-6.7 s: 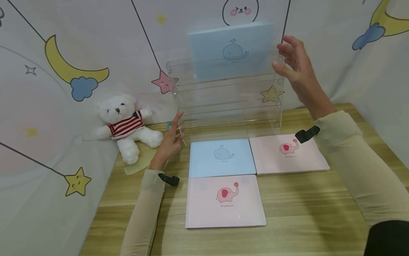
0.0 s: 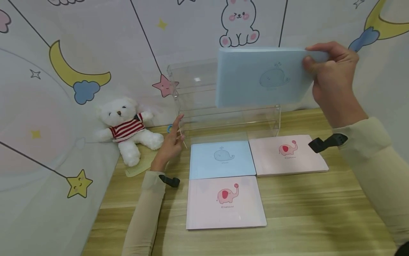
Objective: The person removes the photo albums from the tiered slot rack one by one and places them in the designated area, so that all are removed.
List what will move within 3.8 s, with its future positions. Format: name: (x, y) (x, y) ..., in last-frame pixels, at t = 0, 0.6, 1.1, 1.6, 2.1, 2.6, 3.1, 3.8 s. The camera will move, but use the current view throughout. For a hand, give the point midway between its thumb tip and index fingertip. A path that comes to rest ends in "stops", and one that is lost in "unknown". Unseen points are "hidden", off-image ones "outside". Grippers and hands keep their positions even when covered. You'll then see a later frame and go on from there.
light blue whale photo album: hidden (283, 110) (301, 144) (312, 174) (314, 192) (310, 197) (306, 202) (305, 202)

